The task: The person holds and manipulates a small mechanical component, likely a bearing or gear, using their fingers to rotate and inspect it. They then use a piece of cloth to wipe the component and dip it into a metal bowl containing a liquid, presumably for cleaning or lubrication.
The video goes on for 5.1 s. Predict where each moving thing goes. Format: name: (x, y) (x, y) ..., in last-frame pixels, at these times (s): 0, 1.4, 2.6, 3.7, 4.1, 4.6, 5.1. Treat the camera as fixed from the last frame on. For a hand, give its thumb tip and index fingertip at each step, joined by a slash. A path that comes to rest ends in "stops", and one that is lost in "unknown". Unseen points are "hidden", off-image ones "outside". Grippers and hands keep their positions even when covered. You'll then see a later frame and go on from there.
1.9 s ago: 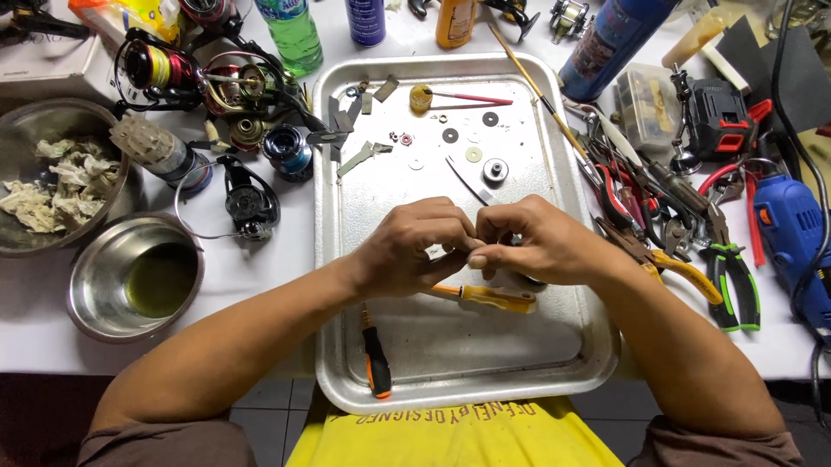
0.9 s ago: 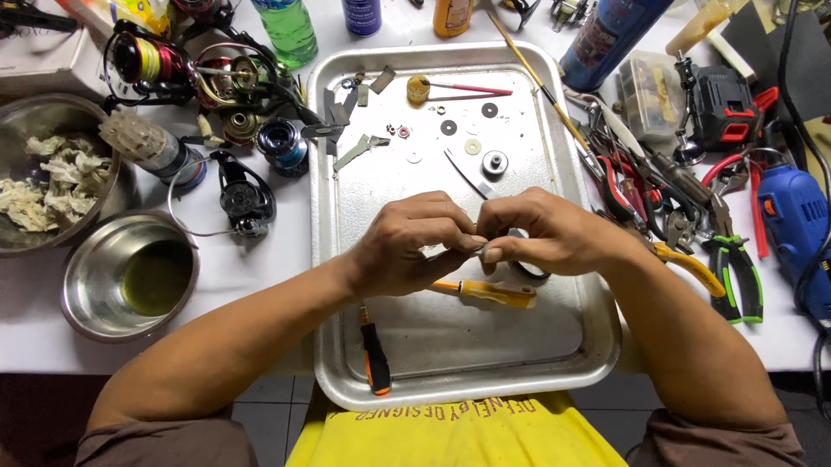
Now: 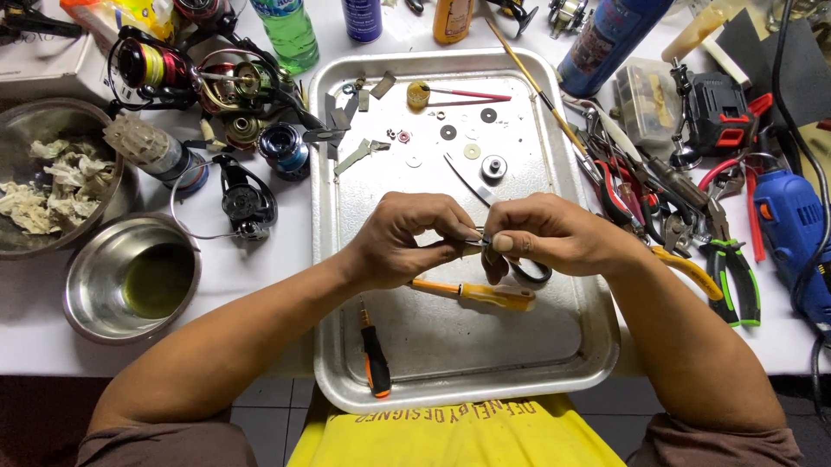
right hand: (491, 246)/(488, 267) (482, 230)/(482, 229) (479, 251)/(471, 254) (483, 252)/(481, 260) (484, 253)/(483, 264) (483, 256)/(479, 269) (488, 249)/(481, 261)

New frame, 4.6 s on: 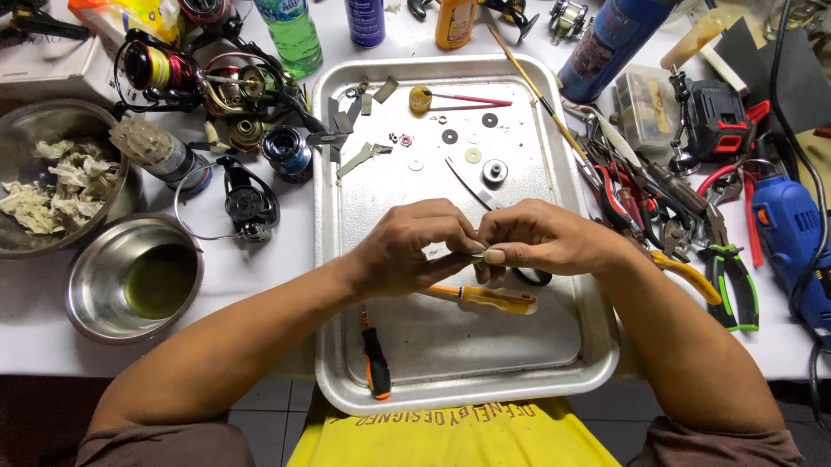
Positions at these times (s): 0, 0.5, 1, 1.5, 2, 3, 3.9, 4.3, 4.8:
left hand: (475, 251)/(468, 257) (481, 254)/(479, 248) (475, 244)/(484, 244) (475, 240)/(481, 244) (479, 245)/(476, 251) (485, 258)/(484, 265) (487, 257)/(480, 262) (482, 251)/(477, 261) (482, 256)/(470, 264)
right hand: (484, 258)/(480, 271) (489, 251)/(482, 263) (481, 244)/(478, 266) (480, 247)/(482, 257) (475, 255)/(476, 258) (486, 266)/(480, 263) (483, 261)/(474, 259) stops

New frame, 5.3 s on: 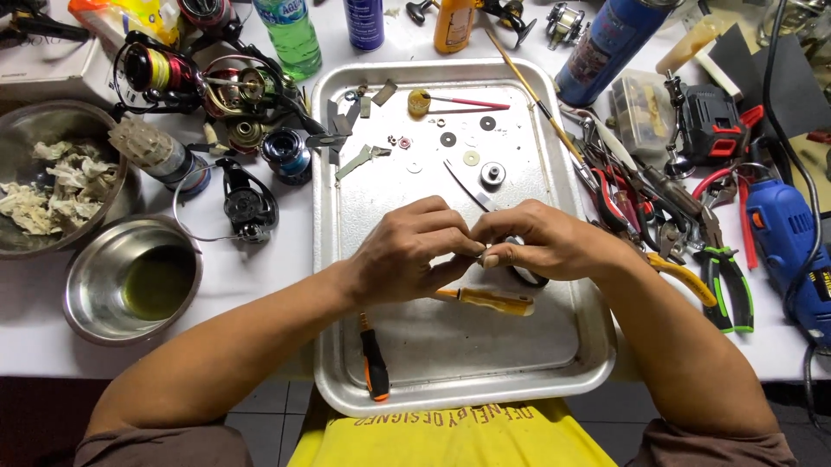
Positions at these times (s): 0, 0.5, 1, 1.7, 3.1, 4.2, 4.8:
left hand: (479, 252)/(479, 256) (476, 249)/(470, 254) (478, 248)/(469, 255) (478, 246)/(466, 256) stops

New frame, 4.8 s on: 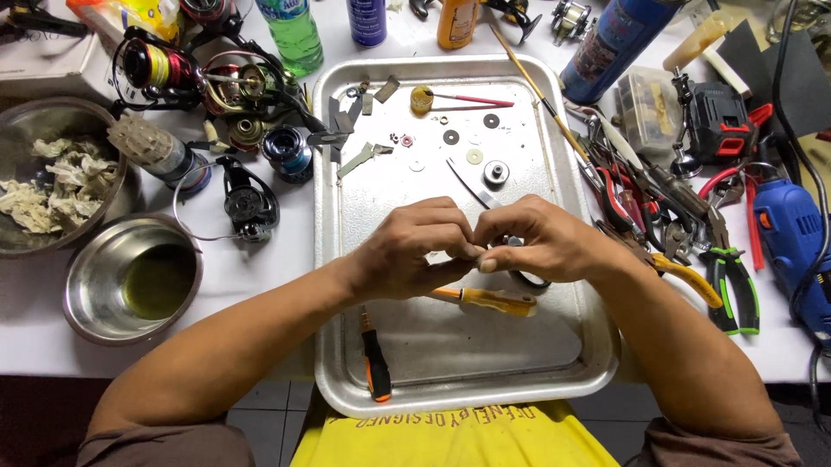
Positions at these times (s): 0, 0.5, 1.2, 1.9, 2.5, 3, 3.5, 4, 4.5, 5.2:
small dark metal reel component: (476, 258) (478, 261) (473, 241) (471, 235) (477, 247) (474, 252) (474, 250) (483, 252) (478, 259) (480, 260)
left hand: (480, 257)/(468, 264) (482, 259)/(473, 264) (469, 248)/(478, 238) (472, 239)/(474, 235) (479, 244)/(474, 248) (480, 252)/(472, 255) (481, 245)/(479, 245) (482, 250)/(475, 257) (486, 255)/(475, 262) (483, 259)/(471, 266)
right hand: (478, 264)/(477, 262) (481, 266)/(479, 259) (495, 240)/(492, 256) (474, 236)/(481, 249) (477, 245)/(475, 250) (472, 255)/(473, 254) (475, 252)/(477, 250) (485, 254)/(481, 256) (479, 265)/(482, 260) (484, 261)/(481, 262)

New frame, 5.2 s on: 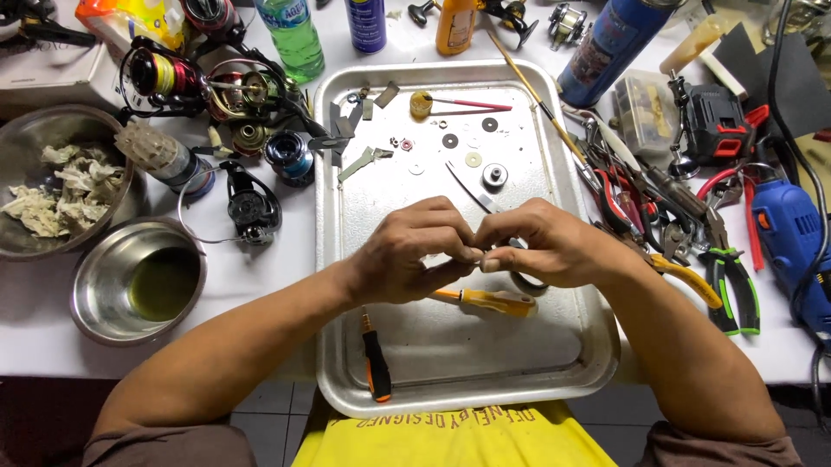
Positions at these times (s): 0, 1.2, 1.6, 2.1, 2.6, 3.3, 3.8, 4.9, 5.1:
small dark metal reel component: (478, 261) (474, 255) (474, 264) (473, 258) (477, 259) (402, 164) (406, 181) (438, 211) (377, 190)
crumpled white cloth: hidden hidden hidden hidden hidden (405, 262) (428, 214) (468, 212) (457, 198)
left hand: (480, 259)/(468, 267) (479, 252)/(466, 262) (482, 256)/(472, 267) (478, 252)/(472, 262) (478, 254)/(469, 262) (396, 170)/(397, 160) (414, 190)/(408, 180) (439, 218)/(439, 209) (383, 198)/(375, 189)
right hand: (482, 262)/(479, 262) (472, 257)/(475, 257) (473, 268)/(483, 263) (472, 265)/(479, 261) (478, 262)/(476, 266) (407, 217)/(403, 195) (448, 204)/(456, 203) (453, 218)/(453, 225) (456, 205)/(453, 207)

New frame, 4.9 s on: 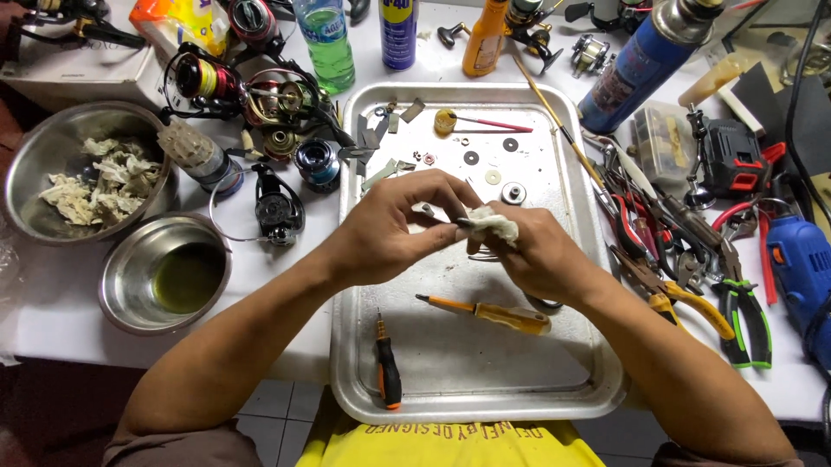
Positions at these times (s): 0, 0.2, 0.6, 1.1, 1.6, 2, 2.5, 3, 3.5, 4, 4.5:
small dark metal reel component: (465, 223) (409, 199) (166, 224) (131, 258) (123, 276) (129, 280) (120, 290) (271, 235) (374, 217) (380, 226) (412, 248)
crumpled white cloth: (491, 226) (480, 212) (442, 224) (446, 267) (447, 267) (472, 271) (496, 269) (527, 274) stops
small steel bowl with greenish liquid: (165, 272) (165, 272) (165, 272) (165, 272) (165, 272) (169, 278) (175, 300) (320, 263) (411, 242) stops
left hand: (466, 230)/(465, 221) (415, 208)/(408, 199) (174, 223)/(161, 221) (140, 260)/(126, 256) (129, 278)/(113, 274) (139, 286)/(124, 277) (129, 295)/(115, 284) (274, 247)/(269, 242) (374, 221)/(363, 224) (379, 232)/(377, 226) (411, 254)/(407, 241)
right hand: (475, 231)/(474, 238) (479, 219)/(475, 220) (468, 237)/(452, 210) (466, 228)/(426, 190) (448, 276)/(431, 241) (473, 275)/(464, 256) (506, 260)/(498, 249) (525, 258)/(532, 251) (529, 261)/(530, 247) (527, 264)/(530, 250) (523, 265)/(524, 248)

